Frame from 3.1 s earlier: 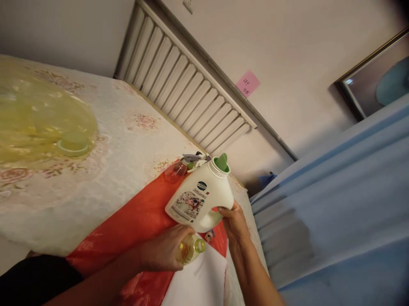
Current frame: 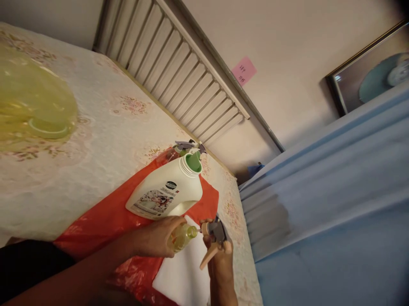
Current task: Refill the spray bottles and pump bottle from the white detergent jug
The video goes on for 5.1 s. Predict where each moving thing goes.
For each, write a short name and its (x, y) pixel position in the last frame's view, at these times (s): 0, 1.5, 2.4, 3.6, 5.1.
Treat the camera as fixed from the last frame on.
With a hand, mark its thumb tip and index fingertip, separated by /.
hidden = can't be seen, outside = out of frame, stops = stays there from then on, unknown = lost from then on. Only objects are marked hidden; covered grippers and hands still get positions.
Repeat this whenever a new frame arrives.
yellow translucent spray bottle: (181, 236) (179, 237) (180, 237) hidden (178, 247)
grey spray head with peach trigger: hidden (206, 232) (204, 234) (199, 234) (197, 228)

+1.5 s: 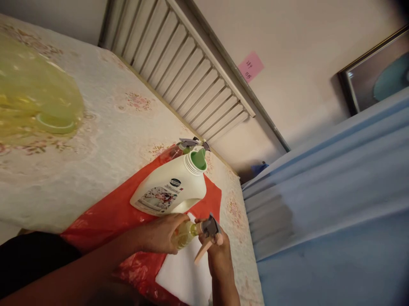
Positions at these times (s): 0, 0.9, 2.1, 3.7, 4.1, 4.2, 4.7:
yellow translucent spray bottle: (183, 234) (184, 234) hidden (182, 244) (181, 247) (181, 246) (185, 249)
grey spray head with peach trigger: (210, 230) (207, 232) (203, 232) (200, 224) (198, 220) (200, 217) (199, 213)
right hand: (201, 234)/(199, 224) (197, 234)/(195, 227) (194, 231)/(198, 231) (200, 233)/(201, 219) (198, 229)/(198, 227) (198, 227)/(198, 223) (196, 224)/(197, 218)

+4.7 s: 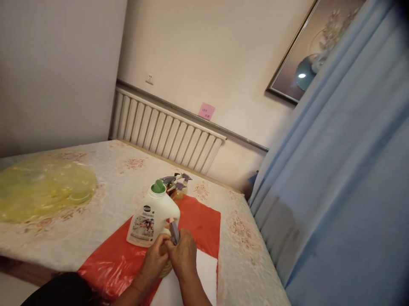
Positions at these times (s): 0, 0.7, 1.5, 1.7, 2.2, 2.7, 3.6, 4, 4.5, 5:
grey spray head with peach trigger: (174, 231) (175, 234) (176, 235) (177, 236) (178, 237) (178, 236) (179, 238) stops
right hand: (172, 241)/(173, 235) (174, 248)/(169, 240) (173, 246)/(174, 248) (172, 246)/(173, 247) (172, 247)/(172, 249) (172, 247)/(172, 244) (169, 255)/(172, 239) (176, 249)/(175, 238) (177, 239)/(173, 238) (172, 246)/(171, 244)

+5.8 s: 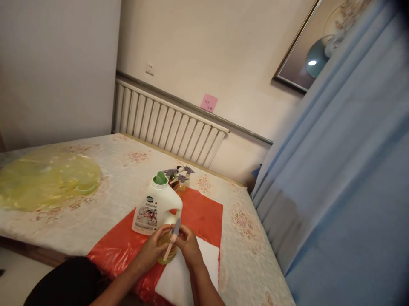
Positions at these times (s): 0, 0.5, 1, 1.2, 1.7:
left hand: (172, 242)/(173, 227) (173, 241)/(173, 226) (173, 240)/(172, 227) (172, 240)/(172, 226) (144, 239)/(145, 237)

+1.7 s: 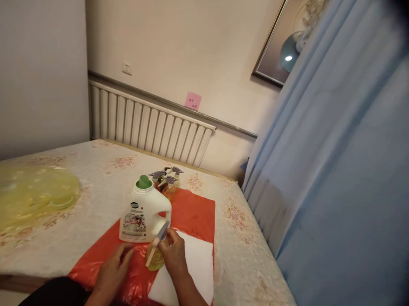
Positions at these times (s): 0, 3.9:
yellow translucent spray bottle: (155, 257) (211, 197)
grey spray head with peach trigger: (162, 233) (215, 186)
yellow translucent spray bottle: (169, 191) (188, 202)
grey spray head with pale green trigger: (170, 180) (196, 190)
right hand: (157, 241)/(157, 235) (193, 197)/(194, 198)

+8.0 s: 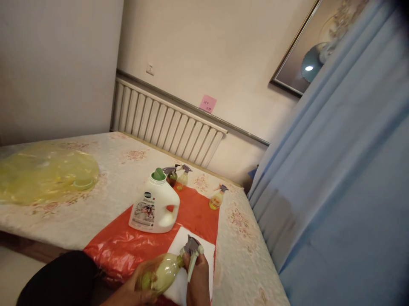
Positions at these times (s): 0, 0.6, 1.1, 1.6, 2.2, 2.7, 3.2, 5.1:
white detergent jug: (154, 205) (154, 205) (154, 205) (154, 205) (154, 205) (154, 205) (154, 204) (200, 244)
yellow translucent spray bottle: (161, 275) (159, 247) (160, 241) stops
grey spray head with pale green trigger: (192, 249) (177, 231) (172, 222) (205, 203) (196, 213) (184, 221) (180, 222) (180, 222)
left hand: (156, 288)/(159, 258) (156, 259)/(157, 239) (161, 249)/(164, 230) (159, 247)/(163, 229) (159, 248)/(163, 230) (159, 249)/(162, 230) (158, 250)/(162, 230) (158, 253)/(166, 230)
right hand: (183, 253)/(186, 246) (176, 237)/(173, 228) (169, 225)/(169, 219) (197, 203)/(199, 199) (199, 217)/(196, 211) (191, 218)/(190, 215) (171, 209)/(172, 201) (212, 238)/(218, 241)

